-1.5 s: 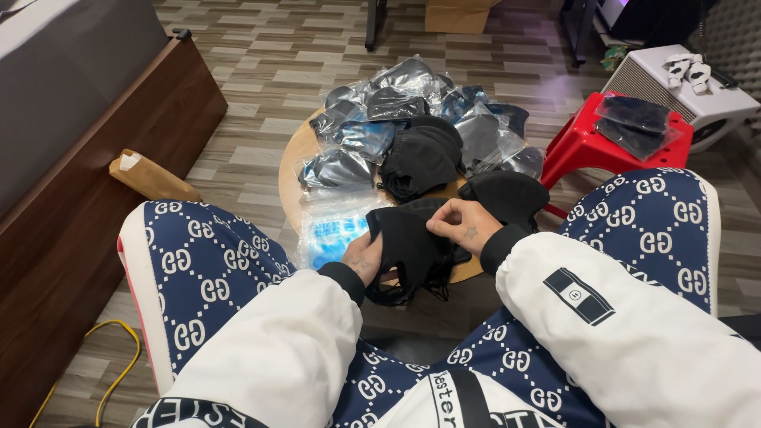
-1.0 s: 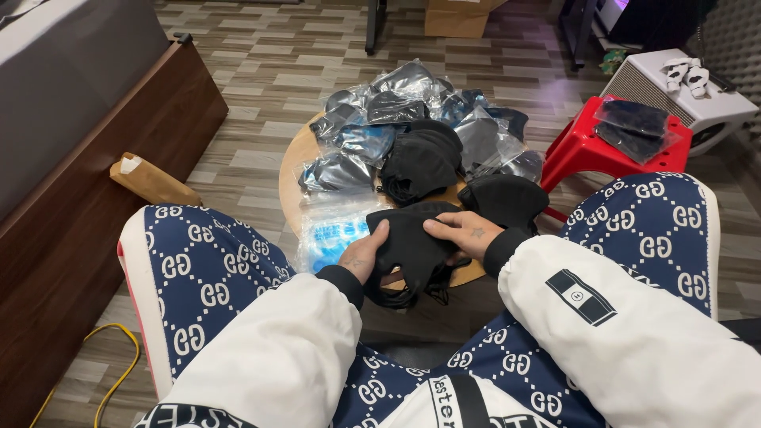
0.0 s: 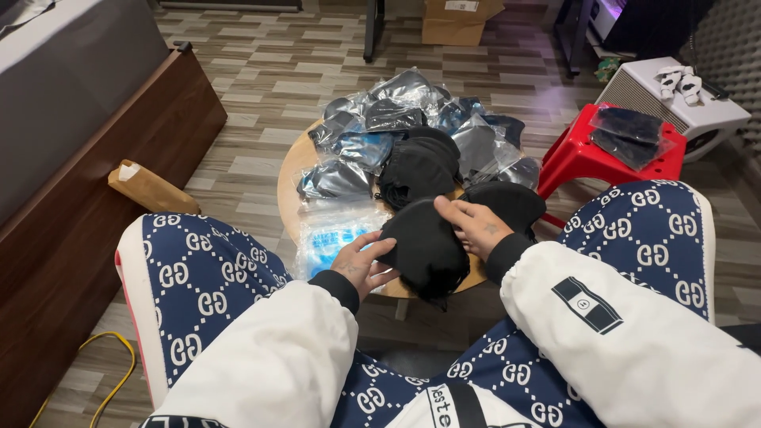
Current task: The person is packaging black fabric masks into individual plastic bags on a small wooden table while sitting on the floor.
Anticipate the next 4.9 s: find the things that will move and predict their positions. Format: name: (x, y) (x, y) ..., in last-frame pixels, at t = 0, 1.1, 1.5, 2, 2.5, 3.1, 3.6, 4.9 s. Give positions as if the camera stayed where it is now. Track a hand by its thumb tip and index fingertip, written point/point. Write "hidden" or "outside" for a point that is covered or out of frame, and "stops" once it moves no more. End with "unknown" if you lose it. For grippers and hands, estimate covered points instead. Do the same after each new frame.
bunch of black fabric masks: (424, 246) (432, 223) (429, 221) (441, 204) (442, 209) (435, 252) (414, 274) (396, 219)
clear plastic bag: (333, 240) (350, 248) (348, 251) (376, 258) (391, 274) (400, 258) (401, 268) (404, 217)
left hand: (393, 239)/(387, 234) (338, 247)/(314, 241) (338, 235)/(328, 235) (378, 223)/(370, 221) (403, 246)/(394, 240) (423, 243)/(413, 232) (430, 248)/(422, 226) (384, 218)/(371, 221)
right hand: (437, 209)/(437, 219) (438, 214)/(448, 209) (438, 215)/(445, 211) (455, 190)/(458, 185) (449, 207)/(445, 194) (441, 244)/(434, 232) (437, 256)/(425, 254) (441, 200)/(439, 201)

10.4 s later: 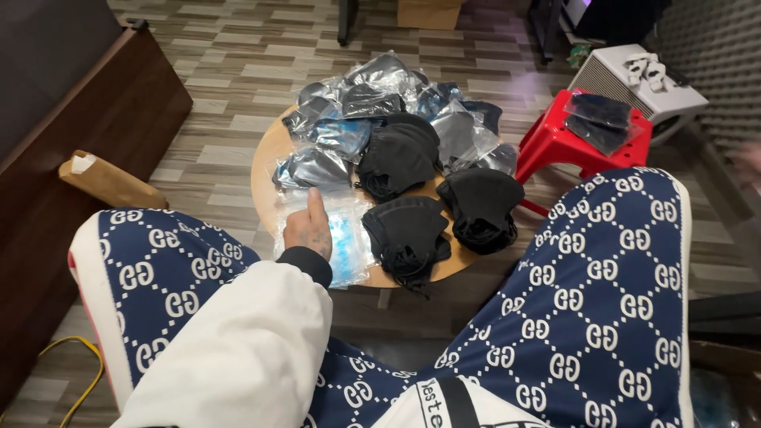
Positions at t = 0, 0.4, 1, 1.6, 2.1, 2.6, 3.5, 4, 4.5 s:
bunch of black fabric masks: (404, 232) (404, 232) (404, 232) (395, 226) (381, 240) (354, 246) (354, 247) (363, 241) (374, 243)
left hand: (312, 190)/(330, 230) (328, 200)/(336, 234) (346, 224)/(336, 251) (350, 225)/(345, 250) (386, 228)/(378, 237) (345, 229)/(343, 237) (344, 229)/(337, 237) (344, 217)/(335, 228) (346, 190)/(348, 224)
right hand: (708, 130)/(713, 156) (467, 175)/(467, 160) (415, 238)/(418, 203) (426, 196)/(425, 192) (404, 224)/(398, 221) (418, 247)/(413, 229) (420, 218)/(416, 208) (401, 224)/(397, 216) (399, 234)/(403, 229)

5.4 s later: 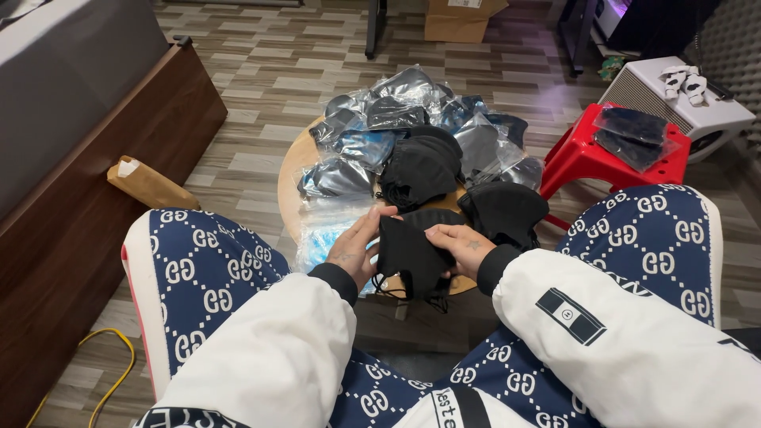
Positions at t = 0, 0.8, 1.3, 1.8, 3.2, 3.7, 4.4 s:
bunch of black fabric masks: (411, 253) (379, 253) (379, 255) (379, 256) (402, 253) (409, 249) (374, 253)
left hand: (374, 207)/(393, 207) (365, 233)/(356, 243) (365, 236)/(356, 243) (365, 235)/(354, 243) (384, 214)/(383, 231) (368, 209)/(386, 208) (367, 237)/(359, 245)
right hand: (428, 230)/(422, 243) (435, 262)/(438, 243) (436, 248)/(438, 246) (450, 229)/(449, 220) (426, 235)/(428, 231) (426, 230)/(420, 238) (431, 243)/(429, 239)

